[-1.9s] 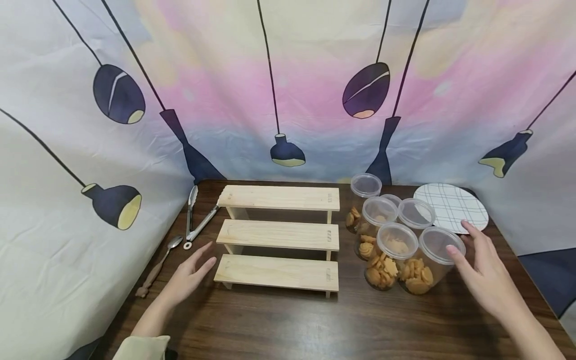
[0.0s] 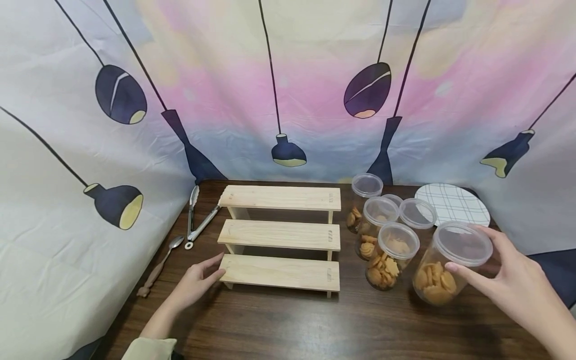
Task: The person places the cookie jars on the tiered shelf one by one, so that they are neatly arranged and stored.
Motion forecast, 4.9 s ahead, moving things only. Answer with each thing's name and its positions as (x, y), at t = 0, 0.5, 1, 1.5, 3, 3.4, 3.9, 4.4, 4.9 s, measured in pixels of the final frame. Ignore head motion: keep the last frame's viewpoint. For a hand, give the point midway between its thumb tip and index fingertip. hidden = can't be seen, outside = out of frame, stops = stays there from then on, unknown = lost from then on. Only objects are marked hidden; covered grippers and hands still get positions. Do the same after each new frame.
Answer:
tall clear jar of orange cookies: (450, 264) (433, 274) (397, 262) (359, 250) (275, 202) (259, 184) (249, 169) stops
right hand: (455, 247) (433, 256) (396, 247) (355, 235) (263, 178) (248, 159) (234, 144) (234, 140) (231, 139)

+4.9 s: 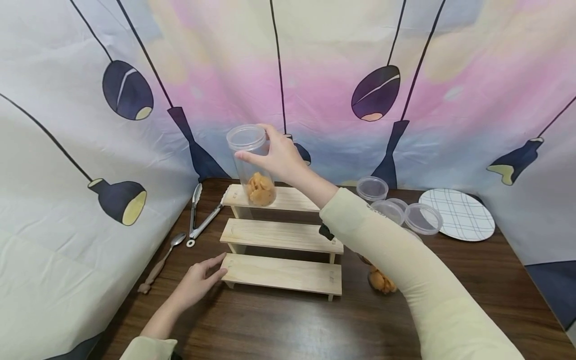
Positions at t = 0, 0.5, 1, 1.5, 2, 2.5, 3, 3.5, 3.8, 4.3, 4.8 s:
right hand: (238, 138) (249, 123) (270, 106) (330, 126) (393, 167) (424, 194) (432, 212) (427, 216) (422, 217) stops

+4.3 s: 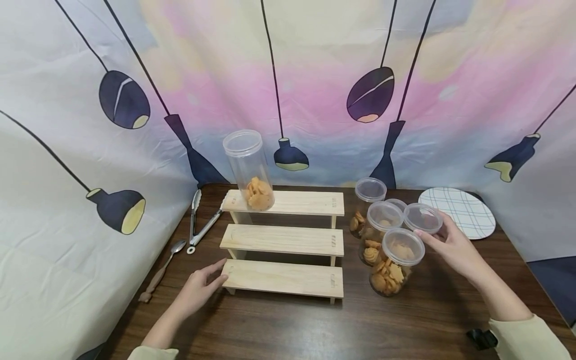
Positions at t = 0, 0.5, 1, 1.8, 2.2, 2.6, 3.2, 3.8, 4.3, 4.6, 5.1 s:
tall clear jar of pale flower cookies: (417, 228) (419, 228) (429, 235) (445, 256) (447, 271) (440, 284) (422, 289) (396, 270) (377, 253) (366, 242) (352, 221)
right hand: (417, 220) (420, 219) (437, 220) (454, 237) (458, 248) (447, 259) (428, 267) (407, 250) (386, 234) (375, 221) (359, 200)

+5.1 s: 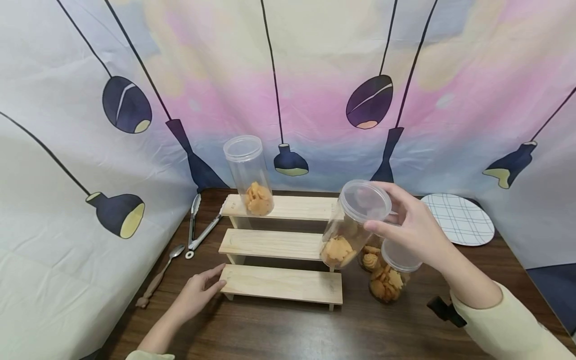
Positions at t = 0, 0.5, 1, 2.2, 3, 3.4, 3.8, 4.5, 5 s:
tall clear jar of pale flower cookies: (352, 225) (342, 199) (328, 183) (309, 175) stops
right hand: (358, 205) (344, 178) (328, 157) (301, 150) (308, 143) (331, 149) (360, 185) (394, 230) (399, 247)

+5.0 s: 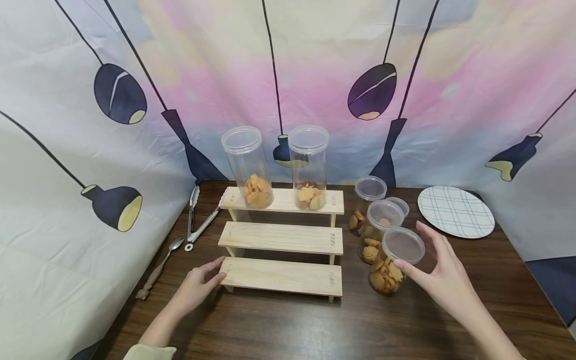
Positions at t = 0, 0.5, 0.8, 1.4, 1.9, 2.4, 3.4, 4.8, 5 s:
medium clear jar of mixed cookies: (395, 260) (395, 260) (395, 261) (394, 262) (395, 263) (396, 263) (365, 260) (286, 237) (279, 233)
right hand: (400, 242) (400, 245) (397, 248) (397, 249) (398, 246) (398, 246) (363, 242) (279, 218) (269, 216)

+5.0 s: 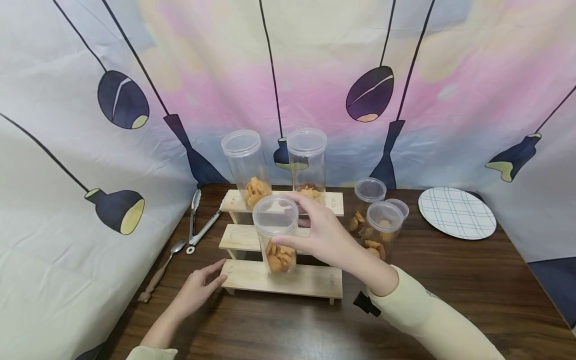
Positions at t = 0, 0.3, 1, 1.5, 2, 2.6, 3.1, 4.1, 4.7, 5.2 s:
medium clear jar of mixed cookies: (277, 234) (267, 221) (256, 216) (251, 214) (249, 213) stops
right hand: (268, 217) (259, 203) (244, 196) (238, 194) (235, 192) (238, 193) (252, 217) (375, 221) (385, 222) (380, 223)

